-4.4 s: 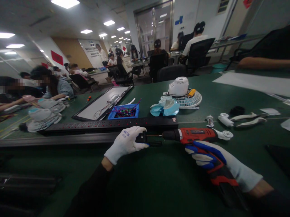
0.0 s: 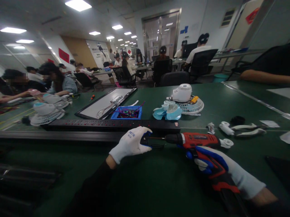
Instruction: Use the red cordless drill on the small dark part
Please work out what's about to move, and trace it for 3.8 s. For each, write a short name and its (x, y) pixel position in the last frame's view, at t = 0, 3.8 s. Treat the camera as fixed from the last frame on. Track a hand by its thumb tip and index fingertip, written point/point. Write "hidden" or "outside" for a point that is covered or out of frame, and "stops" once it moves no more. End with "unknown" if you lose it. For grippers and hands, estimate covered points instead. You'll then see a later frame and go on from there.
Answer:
right hand: (195, 150)/(193, 148) (198, 148)/(194, 157)

